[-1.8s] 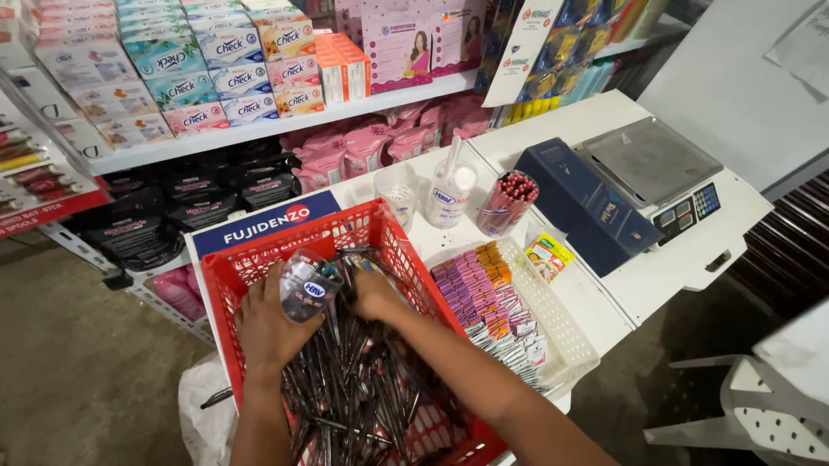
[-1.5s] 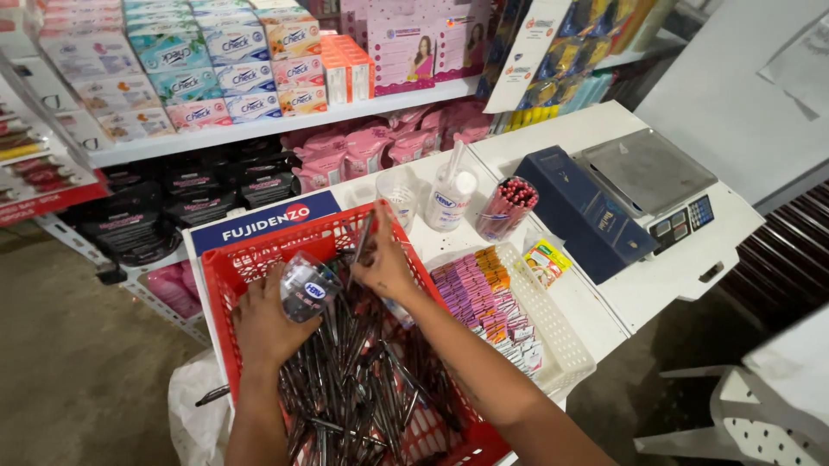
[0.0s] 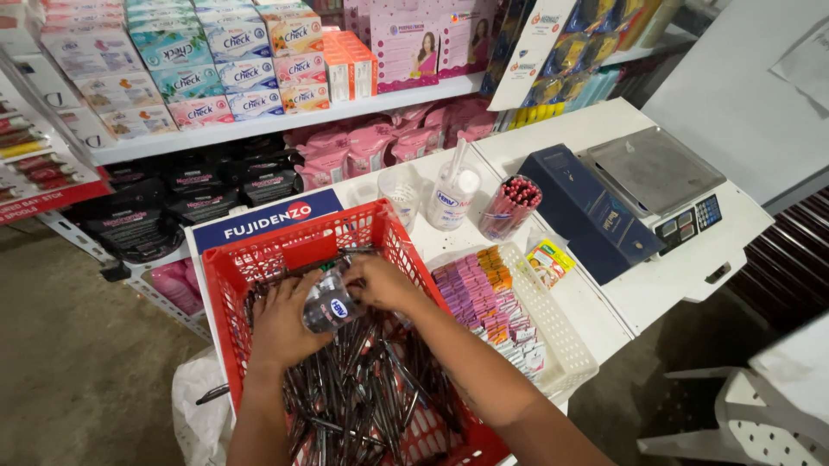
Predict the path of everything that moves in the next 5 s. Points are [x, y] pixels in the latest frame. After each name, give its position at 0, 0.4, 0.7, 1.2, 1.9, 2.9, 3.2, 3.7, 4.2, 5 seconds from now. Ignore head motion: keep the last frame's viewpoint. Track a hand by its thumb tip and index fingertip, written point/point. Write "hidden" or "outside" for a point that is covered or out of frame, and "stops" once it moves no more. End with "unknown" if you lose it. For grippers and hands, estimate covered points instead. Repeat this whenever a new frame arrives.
clear plastic HBW pen cup: [332, 302] [330, 300] [310, 286] [311, 289] [309, 284] [313, 290] [314, 291] [305, 287] [303, 284] [319, 292]
left hand: [330, 338]/[316, 272] [329, 335]/[311, 270] [319, 318]/[281, 260] [320, 323]/[283, 263] [323, 316]/[279, 262] [322, 325]/[285, 267] [319, 326]/[289, 266] [317, 318]/[275, 262] [318, 313]/[270, 261] [325, 328]/[291, 266]
right hand: [353, 298]/[344, 287] [353, 295]/[338, 285] [361, 264]/[355, 255] [363, 293]/[355, 257] [336, 265]/[329, 257] [375, 226]/[370, 228] [355, 246]/[352, 244] [356, 261]/[353, 261] [356, 308]/[348, 297] [339, 279]/[340, 268]

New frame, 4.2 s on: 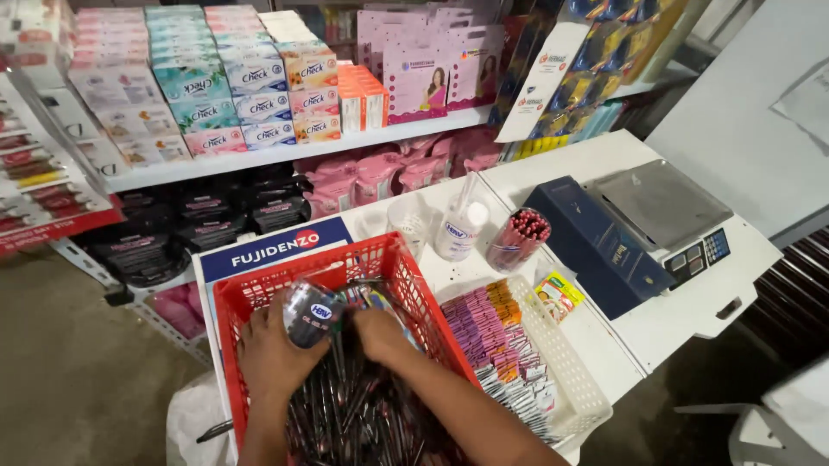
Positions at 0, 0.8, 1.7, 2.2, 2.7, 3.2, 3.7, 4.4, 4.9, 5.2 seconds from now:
clear plastic HBW pen cup: [311, 315] [327, 323] [310, 316] [312, 318] [325, 323] [316, 314] [316, 316] [331, 317] [323, 316] [318, 322]
left hand: [325, 344]/[280, 291] [331, 360]/[300, 296] [321, 348]/[278, 291] [321, 351]/[283, 295] [330, 361]/[299, 296] [324, 348]/[289, 288] [324, 347]/[288, 288] [332, 352]/[303, 291] [329, 340]/[289, 291] [301, 332]/[292, 299]
right hand: [361, 339]/[354, 327] [347, 310]/[348, 298] [372, 387]/[356, 367] [370, 298]/[365, 297] [346, 301]/[343, 291] [360, 338]/[355, 306] [353, 356]/[349, 310] [369, 269]/[387, 236] [343, 294]/[338, 288] [343, 314]/[335, 301]

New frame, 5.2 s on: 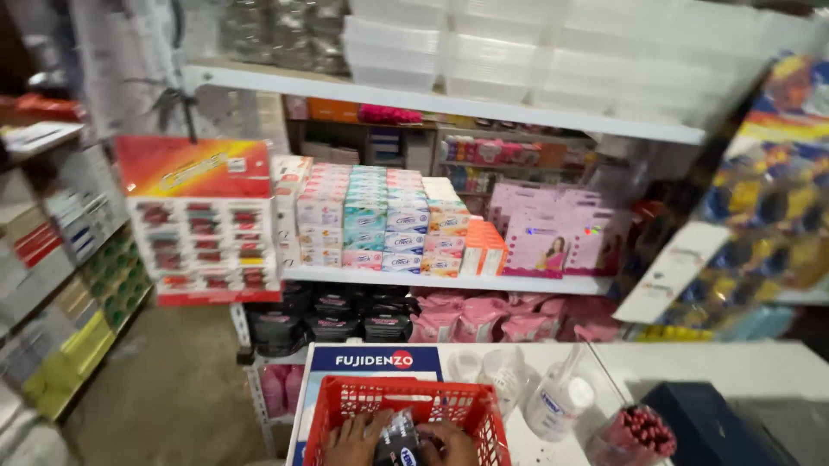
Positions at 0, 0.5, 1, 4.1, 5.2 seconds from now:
clear plastic HBW pen cup: [399, 443] [423, 441] [411, 457] [427, 430] [447, 433]
left hand: [381, 446]/[384, 408] [399, 441]/[408, 418] outside/[405, 415] [421, 450]/[413, 399] [459, 462]/[433, 392]
right hand: [424, 444]/[421, 427] [426, 429]/[431, 399] [424, 449]/[427, 419] unknown

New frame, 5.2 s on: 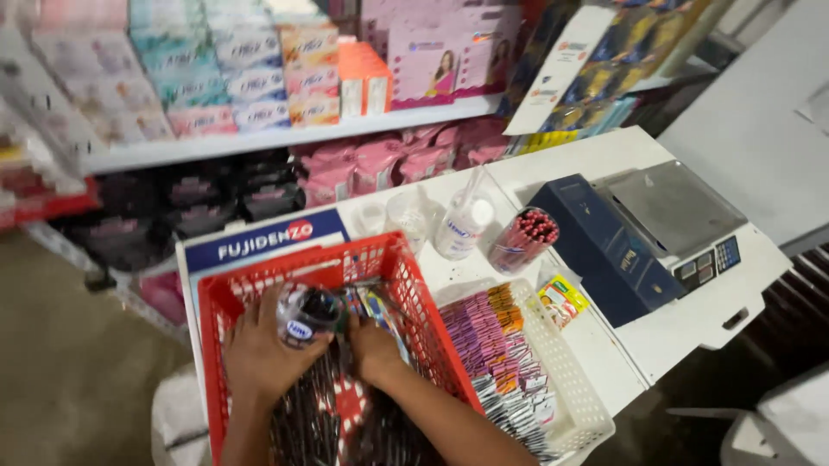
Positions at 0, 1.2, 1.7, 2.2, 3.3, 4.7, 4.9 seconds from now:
clear plastic HBW pen cup: [308, 316] hidden hidden [272, 310] [260, 317] [292, 329] [289, 327]
right hand: [355, 361]/[354, 314] [332, 297]/[331, 297] [321, 286]/[322, 283] [334, 271]/[334, 267] [327, 307]/[318, 295] [324, 278]/[321, 267] [315, 302]/[303, 287]

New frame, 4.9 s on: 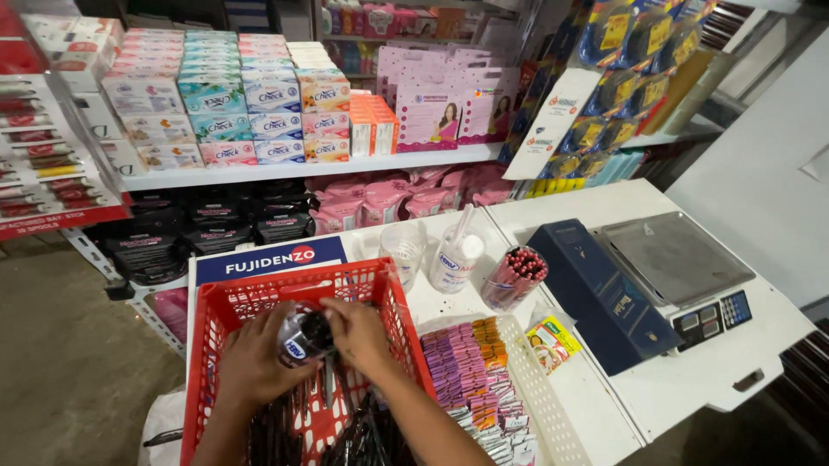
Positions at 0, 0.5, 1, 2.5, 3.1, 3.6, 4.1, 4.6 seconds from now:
clear plastic HBW pen cup: [306, 337] [311, 348] [318, 353] [298, 327] [297, 330] [298, 331] [292, 323] [291, 328]
black ballpoint pen: hidden hidden hidden hidden [356, 294] [342, 308] hidden hidden
left hand: [316, 367]/[289, 299] [324, 381]/[313, 314] [323, 387]/[321, 318] [314, 357]/[276, 294] [314, 361]/[280, 295] [313, 360]/[277, 299] [306, 352]/[271, 290] [313, 352]/[279, 296]
right hand: [332, 316]/[324, 302] [319, 362]/[327, 355] [319, 374]/[326, 355] [337, 346]/[336, 331] [381, 275]/[389, 264] [359, 292]/[353, 289] [347, 325]/[350, 305] [346, 285]/[347, 282]

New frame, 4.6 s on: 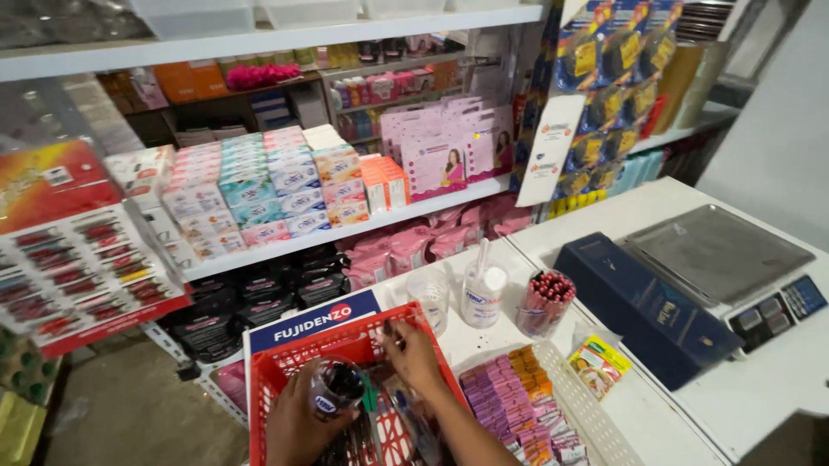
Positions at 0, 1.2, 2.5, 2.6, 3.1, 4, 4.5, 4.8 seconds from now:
clear plastic HBW pen cup: [334, 390] [339, 389] [348, 391] [343, 386] [333, 383] [332, 381] [343, 390] [358, 396]
black ballpoint pen: [392, 335] [359, 371] [361, 370] hidden hidden hidden hidden hidden
black ballpoint pen: hidden [391, 362] [391, 362] [391, 362] [391, 362] [386, 360] [383, 343] [370, 353]
left hand: [357, 410]/[321, 359] [356, 417]/[319, 355] [365, 422]/[334, 358] [360, 414]/[328, 361] [352, 406]/[312, 356] [352, 406]/[311, 354] [357, 418]/[322, 357] [368, 429]/[339, 361]
right hand: [381, 340]/[382, 337] [348, 369]/[352, 365] [350, 368]/[351, 362] [367, 351]/[365, 347] [350, 420]/[349, 393] [385, 393]/[389, 384] [387, 326]/[409, 298] [373, 340]/[386, 318]

